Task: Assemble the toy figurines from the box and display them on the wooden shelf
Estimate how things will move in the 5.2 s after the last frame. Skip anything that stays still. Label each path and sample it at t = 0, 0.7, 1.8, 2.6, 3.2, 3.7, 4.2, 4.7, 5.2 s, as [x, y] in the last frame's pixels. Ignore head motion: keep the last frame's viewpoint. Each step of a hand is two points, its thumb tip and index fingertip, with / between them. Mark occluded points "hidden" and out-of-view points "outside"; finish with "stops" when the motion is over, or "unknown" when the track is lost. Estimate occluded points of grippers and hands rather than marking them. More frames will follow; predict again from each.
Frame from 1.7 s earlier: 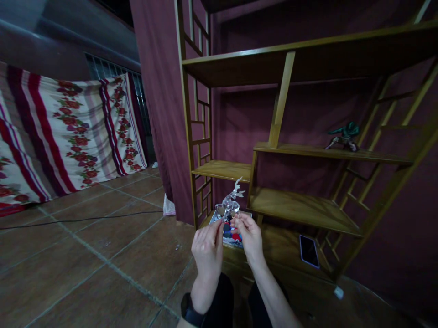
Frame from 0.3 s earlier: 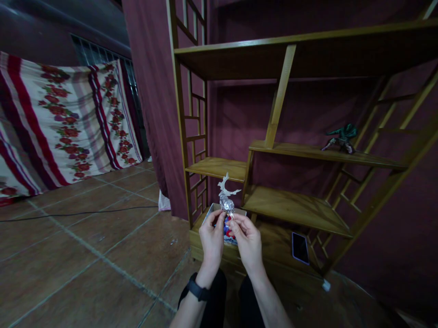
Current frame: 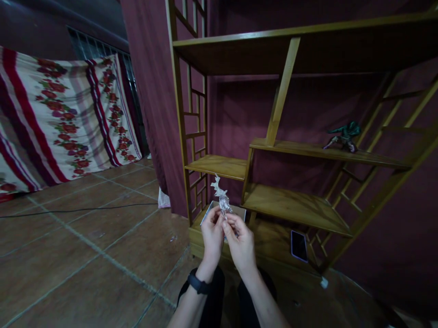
clear deer figurine: [223, 200] [215, 202] [226, 199] [224, 198] [229, 198] [230, 197] [235, 197] [231, 200] [227, 200]
right hand: [225, 225]/[224, 216] [230, 218]/[225, 213] [234, 214]/[230, 210] [242, 210]/[238, 206] [238, 209]/[234, 207] [239, 208]/[234, 208] [240, 208]/[234, 211] [237, 214]/[234, 212] [236, 218]/[231, 213]

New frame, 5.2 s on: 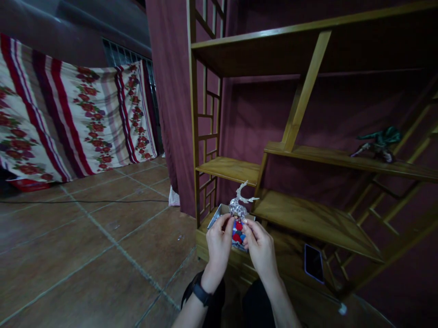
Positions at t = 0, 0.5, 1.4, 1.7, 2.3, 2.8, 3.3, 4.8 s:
clear deer figurine: [237, 208] [235, 206] [246, 211] [252, 211] [258, 211] [254, 210] [264, 203] [332, 169]
left hand: [233, 222]/[232, 217] [232, 219]/[233, 216] [247, 221]/[248, 224] [258, 224]/[258, 225] [265, 223]/[263, 222] [257, 219]/[258, 222] [263, 215]/[260, 212] [322, 193]/[313, 186]
right hand: [247, 229]/[242, 223] [244, 229]/[238, 224] [254, 238]/[245, 230] [265, 236]/[258, 230] [273, 233]/[263, 226] [268, 230]/[260, 223] [285, 223]/[276, 216] [350, 195]/[342, 189]

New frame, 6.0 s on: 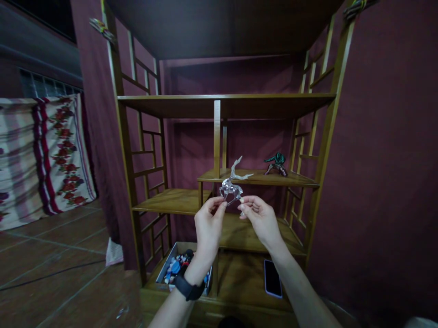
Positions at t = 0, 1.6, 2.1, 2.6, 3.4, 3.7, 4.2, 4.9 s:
clear deer figurine: [231, 189] [244, 156] stops
left hand: [227, 204]/[225, 200] [241, 166]/[240, 165] unknown
right hand: [242, 206]/[241, 202] [251, 166]/[251, 165] [250, 168]/[250, 166] [250, 169]/[250, 167] stops

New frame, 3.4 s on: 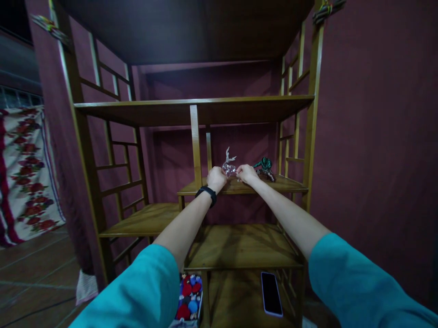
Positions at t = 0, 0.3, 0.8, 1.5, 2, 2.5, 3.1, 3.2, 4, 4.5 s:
left hand: [228, 180]/[226, 177] [227, 180]/[226, 178] [228, 180]/[226, 178] [227, 181]/[224, 177] [227, 182]/[223, 177] [227, 182]/[223, 177] [224, 180]/[223, 179] [225, 179]/[225, 179] outside outside
right hand: [238, 177]/[237, 175] [238, 176]/[237, 176] [239, 177]/[237, 177] [240, 179]/[238, 178] [239, 179]/[238, 178] [239, 180]/[238, 179] [245, 182]/[242, 182] [247, 183]/[242, 183] [226, 311]/[216, 313] outside

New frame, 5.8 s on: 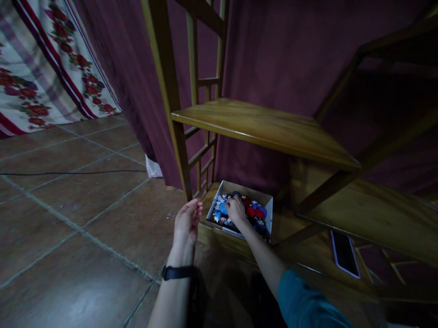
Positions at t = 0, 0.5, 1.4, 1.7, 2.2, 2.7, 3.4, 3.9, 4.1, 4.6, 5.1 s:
round light blue base: [223, 209] [233, 207] [207, 203] [209, 203] [224, 207] [229, 207] [230, 208] [235, 210] stops
small blue and white figurine: hidden hidden hidden [219, 213] [244, 208] [248, 208] [247, 203] [245, 204] stops
left hand: [198, 206]/[197, 201] [210, 207]/[210, 203] [207, 204]/[204, 201] [208, 205]/[205, 201] [223, 208]/[220, 204] [227, 207]/[225, 205] [228, 209]/[226, 206] [234, 210]/[233, 208] stops
right hand: [227, 205]/[226, 203] [236, 205]/[237, 205] [214, 220]/[213, 214] [218, 217]/[217, 212] [248, 205]/[241, 203] [250, 205]/[245, 203] [251, 205]/[251, 202] [244, 207]/[244, 202] stops

